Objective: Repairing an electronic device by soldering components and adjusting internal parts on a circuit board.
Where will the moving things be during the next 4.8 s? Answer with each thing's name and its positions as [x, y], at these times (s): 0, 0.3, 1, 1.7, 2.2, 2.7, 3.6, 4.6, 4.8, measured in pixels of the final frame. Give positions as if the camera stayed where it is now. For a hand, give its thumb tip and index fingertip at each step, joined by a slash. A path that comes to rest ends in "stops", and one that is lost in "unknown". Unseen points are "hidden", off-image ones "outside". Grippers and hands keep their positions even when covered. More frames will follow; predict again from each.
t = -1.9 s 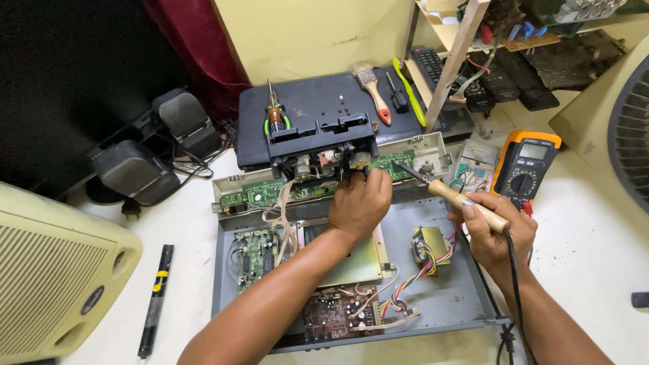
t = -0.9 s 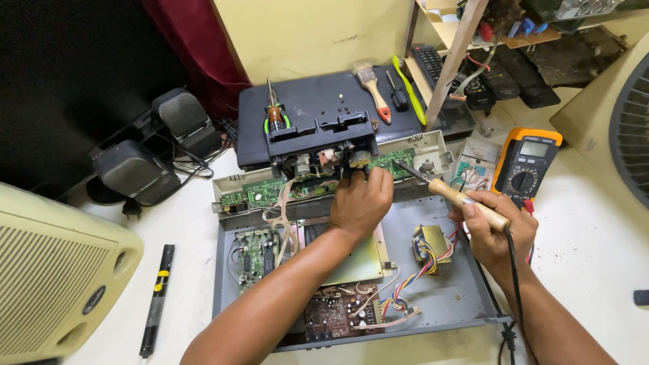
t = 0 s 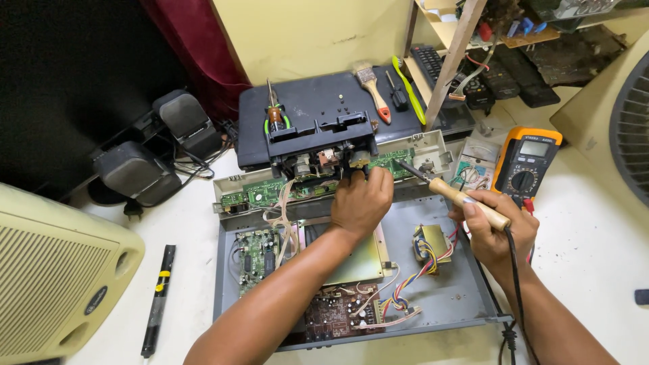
wooden-handled soldering iron: [453, 195] [452, 195] [463, 195] [473, 196] [474, 188] [473, 189] [458, 199] [459, 207] [454, 208]
blue and yellow solder wire spool: hidden hidden hidden [275, 297] hidden hidden hidden [314, 292] [315, 291]
left hand: [377, 176]/[379, 185] [376, 176]/[379, 183] [377, 178]/[380, 184] [294, 279]/[293, 283] [337, 271]/[335, 275] [331, 283]/[324, 283] [331, 280]/[325, 275] [329, 284]/[324, 280] [328, 284]/[323, 282]
right hand: [471, 203]/[471, 193] [469, 203]/[470, 193] [480, 203]/[480, 196] [486, 200]/[487, 193] [494, 196]/[492, 189] [496, 201]/[493, 190] [475, 209]/[474, 199] [477, 211]/[478, 205] [472, 213]/[471, 204]

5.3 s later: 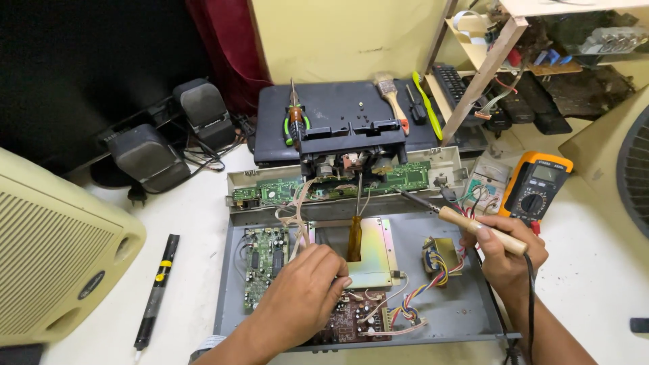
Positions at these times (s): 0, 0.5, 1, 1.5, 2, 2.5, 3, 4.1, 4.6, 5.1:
blue and yellow solder wire spool: [294, 282] [233, 278] [167, 345] [165, 346] [164, 341] [162, 343] [165, 343] [168, 343] [170, 344] [172, 353]
left hand: [347, 277]/[339, 280] [267, 259]/[271, 259] [184, 324]/[182, 325] [180, 320]/[180, 321] [178, 318]/[176, 318] [179, 320]/[176, 320] [180, 320]/[177, 318] [180, 323]/[177, 320] [184, 319]/[178, 321] [159, 325]/[140, 311]

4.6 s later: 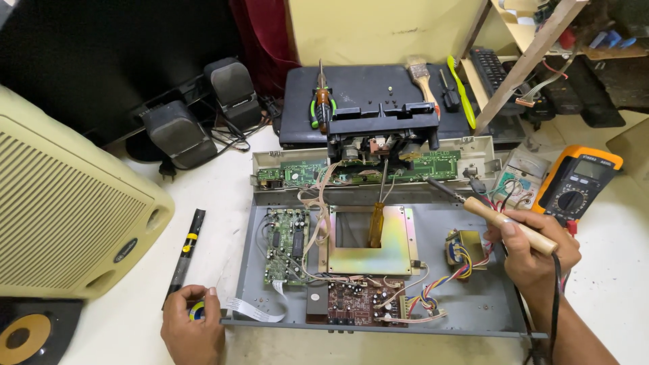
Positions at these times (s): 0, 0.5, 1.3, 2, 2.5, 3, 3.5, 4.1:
black and yellow desoldering pump: [184, 260] [184, 261] [154, 320] [268, 227] [289, 220] [192, 189] [391, 182] [397, 190]
left hand: [209, 291]/[203, 292] [186, 295]/[169, 280] outside/[10, 346] [212, 211]/[275, 223] [270, 200]/[275, 185] [268, 211]/[274, 190] [418, 203]/[422, 190] [413, 205]/[419, 182]

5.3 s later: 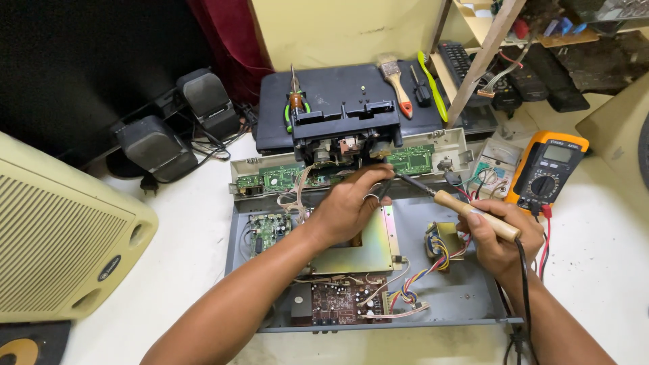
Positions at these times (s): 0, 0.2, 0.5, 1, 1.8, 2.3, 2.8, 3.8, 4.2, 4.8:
wooden-handled soldering iron: [457, 206] [458, 206] [458, 205] [460, 205] [459, 205] [474, 201] [476, 201] [458, 204] stops
black and yellow desoldering pump: [377, 193] [378, 190] [383, 167] [398, 164] [396, 162] [395, 162] [393, 172] [365, 180] [372, 183] [373, 154]
left hand: [384, 197]/[389, 173] [387, 198]/[390, 174] [399, 182]/[389, 162] [413, 178]/[401, 154] [411, 175]/[390, 170] [410, 174]/[388, 172] [414, 171]/[402, 153] [390, 186]/[380, 164] [393, 187]/[385, 165] [383, 183]/[369, 134]
right hand: [473, 211]/[476, 203] [476, 211]/[476, 204] [475, 211]/[477, 203] [475, 209]/[478, 204] [474, 209]/[477, 202] [491, 204]/[490, 199] [493, 204]/[494, 200] [476, 209]/[477, 202] stops

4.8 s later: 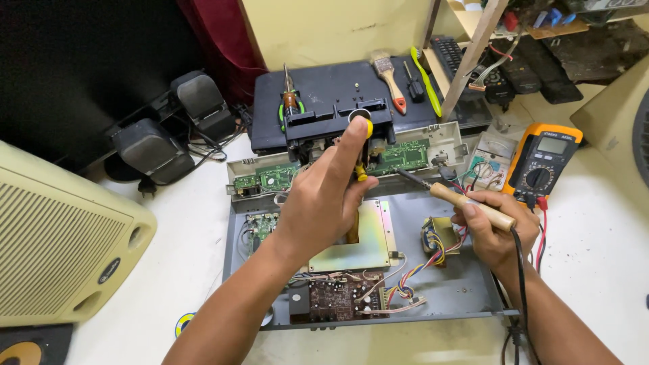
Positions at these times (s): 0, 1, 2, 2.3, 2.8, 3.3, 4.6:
black and yellow desoldering pump: [362, 150] [357, 149] [353, 150] [344, 153] [371, 162] [388, 164] [353, 175]
left hand: [374, 179]/[356, 130] [384, 194]/[342, 126] [374, 175]/[357, 146] [371, 167]/[352, 149] [383, 177]/[381, 157] [397, 178]/[393, 158] [372, 183]/[373, 163]

